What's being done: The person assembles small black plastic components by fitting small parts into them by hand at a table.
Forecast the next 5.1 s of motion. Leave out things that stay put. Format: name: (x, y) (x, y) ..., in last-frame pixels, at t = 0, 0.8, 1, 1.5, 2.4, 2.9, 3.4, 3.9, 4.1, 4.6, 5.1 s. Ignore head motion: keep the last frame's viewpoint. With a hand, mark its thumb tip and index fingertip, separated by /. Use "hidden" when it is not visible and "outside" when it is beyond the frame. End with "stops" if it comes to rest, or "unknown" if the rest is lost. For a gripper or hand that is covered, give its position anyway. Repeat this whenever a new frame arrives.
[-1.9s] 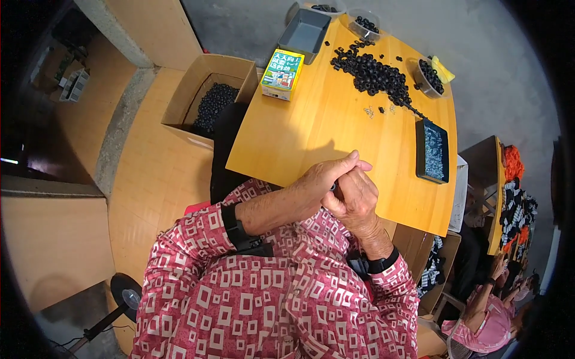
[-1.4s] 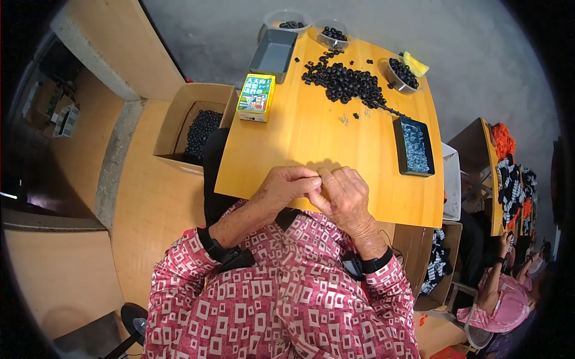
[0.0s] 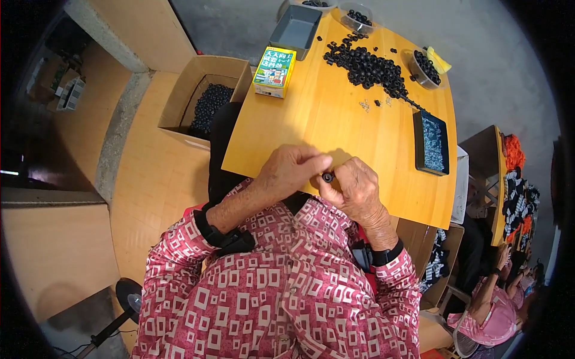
left hand: (329, 163)/(323, 172) (335, 145)/(347, 159) (323, 137)/(342, 151) (327, 166)/(332, 176) (324, 165)/(324, 181) (325, 172)/(322, 183) (323, 158)/(324, 171) (331, 182)/(334, 173) (329, 180)/(333, 171) (326, 173)/(330, 166) (326, 170)/(331, 164)
right hand: (327, 177)/(336, 176) (310, 187)/(314, 173) (316, 179)/(325, 172) (323, 173)/(332, 160) (319, 174)/(338, 177) (320, 175)/(338, 180) (322, 175)/(338, 175) (332, 176)/(340, 166) (328, 178)/(340, 165) (329, 183)/(341, 164) (336, 181)/(344, 165)

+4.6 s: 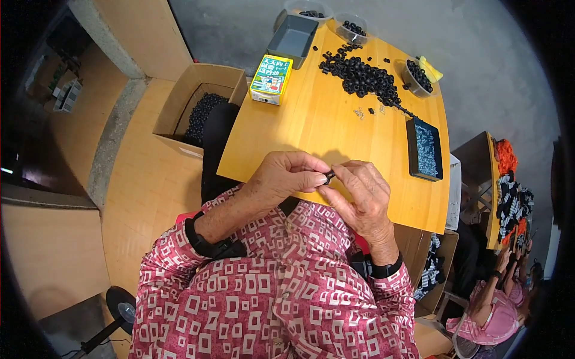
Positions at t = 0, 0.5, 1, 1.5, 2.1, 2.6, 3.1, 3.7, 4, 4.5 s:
black plastic cord-lock shell: (327, 178) (325, 178) (309, 157) (270, 118) (289, 135) (304, 151) (321, 171) (334, 183) stops
small black plastic plunger: (332, 174) (330, 176) (299, 136) (299, 136) (299, 136) (372, 165) (359, 162) (349, 182) (347, 183) (345, 184)
left hand: (321, 177)/(326, 172) (321, 175)/(326, 169) (302, 150)/(306, 146) (263, 116)/(265, 110) (284, 137)/(287, 127) (300, 154)/(304, 144) (317, 179)/(323, 166) (328, 190)/(336, 178) stops
right hand: (324, 188)/(337, 169) (331, 186)/(339, 170) (355, 159)/(355, 152) (294, 145)/(289, 126) (385, 120)/(383, 108) (376, 171)/(377, 163) (360, 167)/(360, 161) (348, 192)/(352, 178) stops

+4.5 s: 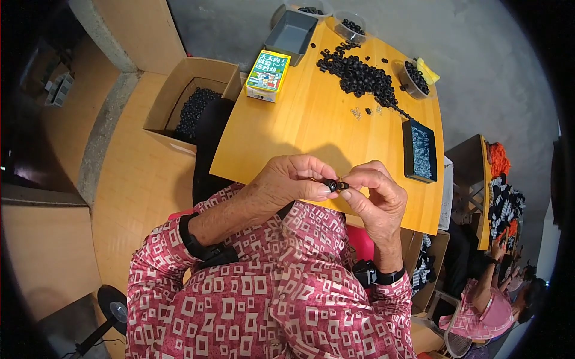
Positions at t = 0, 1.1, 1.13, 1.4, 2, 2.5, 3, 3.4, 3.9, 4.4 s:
black plastic cord-lock shell: (331, 185) (321, 182) (321, 182) (323, 180) (321, 175) (317, 168) (319, 171) (320, 174) hidden hidden
small black plastic plunger: (341, 185) (326, 181) (324, 181) (328, 180) (324, 174) (325, 173) (326, 172) (326, 171) hidden hidden
left hand: (325, 191)/(332, 177) (317, 181)/(320, 172) (317, 180)/(320, 171) (316, 182)/(321, 168) (315, 175)/(317, 162) (313, 167)/(313, 151) (314, 169)/(309, 148) (313, 167)/(310, 150) (315, 174)/(315, 145) (314, 168)/(313, 144)
right hand: (341, 195)/(346, 181) (325, 190)/(329, 172) (325, 190)/(328, 172) (329, 187)/(328, 175) (319, 186)/(323, 166) (312, 180)/(328, 162) (308, 177)/(323, 172) (315, 177)/(330, 165) (311, 175)/(321, 163) (312, 177)/(320, 164)

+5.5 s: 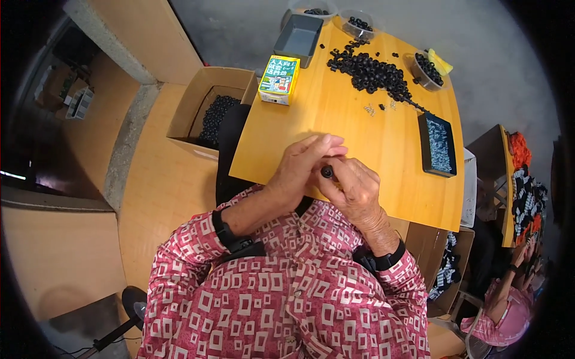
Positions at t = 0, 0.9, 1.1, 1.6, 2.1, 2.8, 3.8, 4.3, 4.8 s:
black plastic cord-lock shell: (327, 171) (322, 161) (334, 165) (330, 166) (217, 82) hidden hidden hidden hidden
black plastic cord-lock shell: hidden hidden hidden hidden hidden hidden (339, 139) (337, 149) (339, 152)
left hand: (326, 136)/(341, 144) (315, 163)/(321, 150) (318, 158)/(326, 150) (324, 168)/(329, 155) (216, 89)/(213, 77) (291, 131)/(298, 125) (328, 133)/(332, 131) (330, 142)/(332, 141) (329, 148)/(333, 144)
right hand: (323, 174)/(329, 167) (320, 165)/(331, 162) (327, 166)/(342, 167) (327, 170)/(340, 172) (333, 163)/(335, 153) (383, 96)/(387, 95) (346, 144)/(346, 131) (341, 159)/(345, 144) (343, 159)/(346, 145)

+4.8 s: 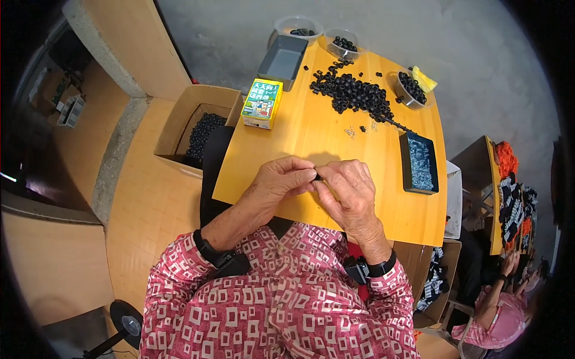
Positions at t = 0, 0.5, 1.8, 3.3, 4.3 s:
left hand: (308, 171)/(312, 167) (307, 172)/(310, 166) (308, 177)/(311, 170) (316, 181)/(321, 175) (306, 173)/(312, 167)
right hand: (321, 183)/(323, 169) (316, 183)/(320, 172) (363, 144)/(364, 139) (331, 187)/(333, 177) (368, 128)/(366, 121)

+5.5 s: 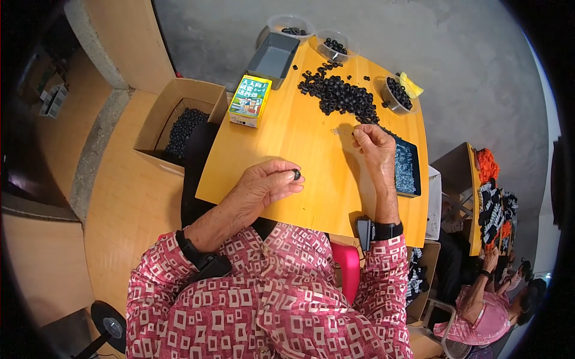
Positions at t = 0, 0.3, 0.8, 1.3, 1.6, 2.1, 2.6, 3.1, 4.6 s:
black plastic cord-lock shell: (296, 174) (296, 174) (302, 181) (309, 196) (309, 196) (310, 196) (306, 195) (306, 197) (303, 193)
small black plastic plunger: (354, 135) (345, 148) (325, 179) (318, 195) (318, 196) (317, 197) (310, 195) hidden hidden
left hand: (291, 175)/(297, 169) (290, 175)/(296, 169) (295, 183)/(302, 175) (302, 197)/(309, 189) (304, 196)/(311, 190) (304, 198)/(311, 187) (303, 199)/(309, 187) (302, 198)/(310, 193) (299, 194)/(305, 191)
right hand: (357, 132)/(356, 132) (341, 157)/(342, 155) (329, 184)/(331, 177) (321, 202)/(322, 192) (322, 203)/(322, 191) (319, 203)/(320, 192) (313, 202)/(310, 191) (309, 204)/(309, 188) (302, 203)/(307, 177)

